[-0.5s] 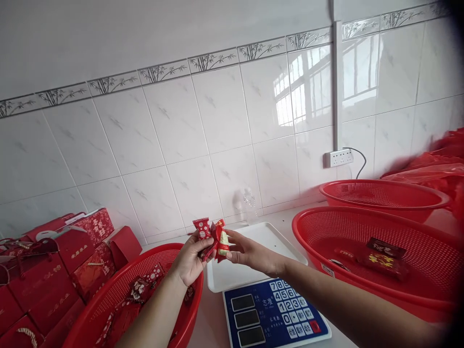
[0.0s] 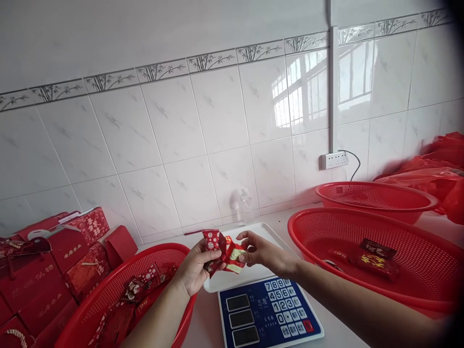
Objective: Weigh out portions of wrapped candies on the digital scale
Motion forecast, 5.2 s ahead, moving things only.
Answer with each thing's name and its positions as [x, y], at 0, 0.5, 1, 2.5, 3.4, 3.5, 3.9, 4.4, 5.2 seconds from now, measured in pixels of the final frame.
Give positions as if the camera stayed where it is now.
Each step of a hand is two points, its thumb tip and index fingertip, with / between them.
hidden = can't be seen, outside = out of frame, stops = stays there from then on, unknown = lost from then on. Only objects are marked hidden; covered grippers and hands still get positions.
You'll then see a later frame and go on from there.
red packet with white flowers: [211, 240] [200, 234] [203, 236] [219, 251] [254, 260] stops
red packet with cartoon picture: [233, 255] [258, 240] [254, 257] [255, 244] stops
plain red flat packet: hidden [211, 239] [214, 241] [230, 262] [227, 261] [227, 261] [231, 264] [230, 242] [228, 249]
dark red patterned candy packet: hidden [206, 257] [207, 261] [217, 283] [213, 280] [213, 280] [217, 286] [212, 273] [232, 278]
small red candy: [236, 260] [241, 253] stops
left hand: [223, 251]/[219, 242] [211, 243]/[207, 237] [215, 246]/[210, 239] [229, 265]/[227, 253] [227, 257]/[223, 255] [227, 256]/[222, 255] [231, 261]/[227, 256] [220, 248]/[215, 250] [240, 271]/[235, 264]
right hand: [238, 259]/[238, 244] [256, 242]/[261, 241] [264, 262]/[254, 260] [235, 248]/[231, 242] [257, 252]/[254, 251] [254, 257]/[252, 260] [238, 253]/[238, 261] [238, 240]/[232, 240] [233, 277]/[234, 274]

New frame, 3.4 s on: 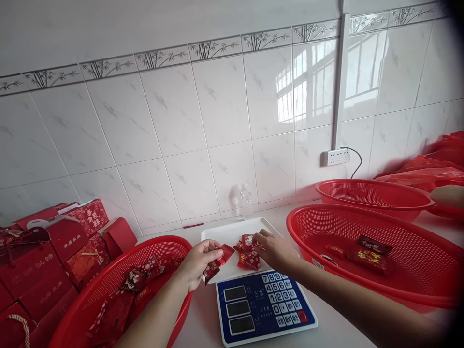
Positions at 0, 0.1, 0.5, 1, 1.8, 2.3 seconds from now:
plain red flat packet: [225, 254] [225, 254] [229, 257] [228, 236] [226, 242] [226, 242]
dark red patterned candy packet: [211, 272] [211, 272] [215, 278] [210, 265] [229, 270] [232, 261]
left hand: [225, 250]/[221, 248] [225, 249]/[221, 248] [229, 254]/[225, 250] [219, 241]/[214, 243] [238, 264]/[233, 257] [238, 256]/[235, 252]
right hand: [255, 246]/[252, 245] [252, 251]/[250, 254] [237, 246]/[236, 254] [237, 234]/[231, 234] [231, 269]/[232, 267] [259, 278]/[252, 269]

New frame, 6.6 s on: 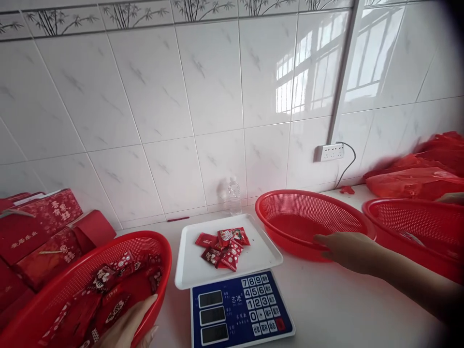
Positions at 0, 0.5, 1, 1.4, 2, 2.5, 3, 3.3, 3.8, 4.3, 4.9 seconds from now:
red packet with white flowers: [231, 255] [226, 258] [273, 212] [303, 233] [303, 233] [303, 233] [303, 233] [303, 233] hidden hidden hidden
red packet with cartoon picture: [233, 237] [233, 237] [233, 237] [230, 238] [276, 214] [281, 222] [286, 231] [290, 237] hidden hidden hidden
plain red flat packet: [207, 240] [207, 240] [207, 240] [207, 240] [207, 240] [207, 240] [207, 240] [203, 247] [201, 249] [202, 250] [214, 252]
dark red patterned candy packet: [212, 256] [214, 256] [216, 256] [216, 257] [213, 247] [244, 227] hidden hidden hidden hidden hidden
small orange-red candy: hidden hidden [224, 261] [224, 261] [224, 261] [224, 261] [224, 261] [221, 253] [267, 217] hidden hidden
small red candy: [220, 246] [220, 246] [220, 246] [220, 246] [220, 246] [220, 246] [220, 246] [220, 246] [220, 246] [218, 246] [274, 211]
right hand: [321, 249]/[314, 245] [238, 258]/[220, 254] [273, 216]/[272, 210] [240, 244]/[238, 241] [277, 214]/[277, 215] [247, 225]/[247, 228] [255, 237]/[247, 227] [231, 268]/[214, 268] [272, 221]/[266, 218] [220, 254]/[214, 246] [278, 214]/[270, 214]

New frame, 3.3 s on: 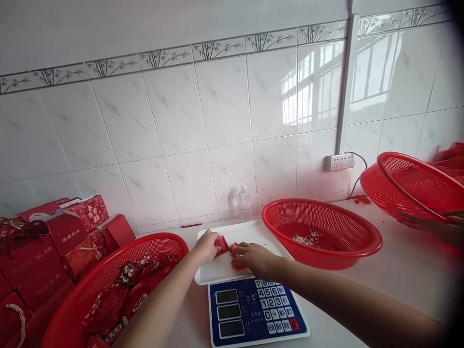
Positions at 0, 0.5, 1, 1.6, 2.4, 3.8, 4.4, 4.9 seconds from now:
plain red flat packet: [220, 245] [221, 245] [225, 246] [239, 245] hidden hidden hidden hidden
small orange-red candy: [236, 253] [278, 222] hidden hidden hidden hidden hidden hidden
small red candy: [233, 246] [233, 246] [233, 247] [284, 217] hidden hidden hidden hidden
small red packet with white label: hidden hidden hidden hidden hidden hidden [203, 247] [241, 235]
dark red packet with white lettering: hidden hidden hidden hidden hidden hidden [194, 238] [202, 232]
left hand: [219, 248]/[223, 242] [219, 249]/[221, 242] [219, 248]/[222, 241] [229, 247]/[231, 236] [186, 244]/[184, 240] unknown
right hand: [246, 268]/[230, 267] [283, 226]/[277, 223] [235, 254]/[228, 248] [288, 220]/[281, 220] [298, 220]/[296, 221] [241, 279]/[229, 268] [222, 248]/[219, 235] [240, 238]/[243, 240]

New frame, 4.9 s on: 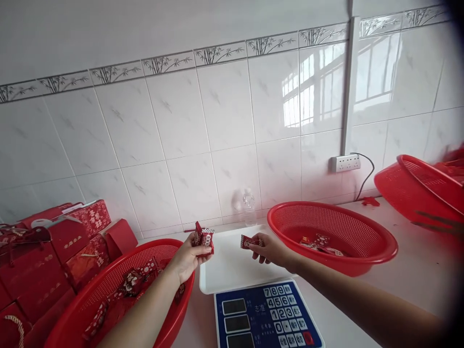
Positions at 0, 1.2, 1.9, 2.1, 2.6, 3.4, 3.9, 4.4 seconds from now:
small red packet with white label: [247, 242] [260, 255] [260, 255] [260, 255] [260, 255] [260, 255] [260, 255] hidden
dark red packet with white lettering: [207, 239] [195, 262] [234, 247] [239, 239] [281, 220] [249, 246] [263, 227] hidden
shiny red packet with gold print: hidden hidden [234, 269] [231, 262] [199, 247] [218, 260] [236, 256] hidden
dark red packet with round emblem: [198, 230] [187, 252] [223, 250] [219, 239] [189, 233] [207, 245] [230, 235] [243, 244]
left hand: [213, 250]/[206, 237] [202, 272]/[196, 256] [241, 260]/[234, 248] [236, 247]/[232, 246] [201, 232]/[198, 244] [221, 249]/[217, 244] [238, 238]/[233, 243] [233, 251]/[238, 246]
right hand: [247, 244]/[250, 247] outside [235, 248]/[234, 246] [237, 237]/[237, 243] [282, 212]/[279, 215] [249, 239]/[246, 234] [266, 222]/[265, 216] [249, 234]/[253, 245]

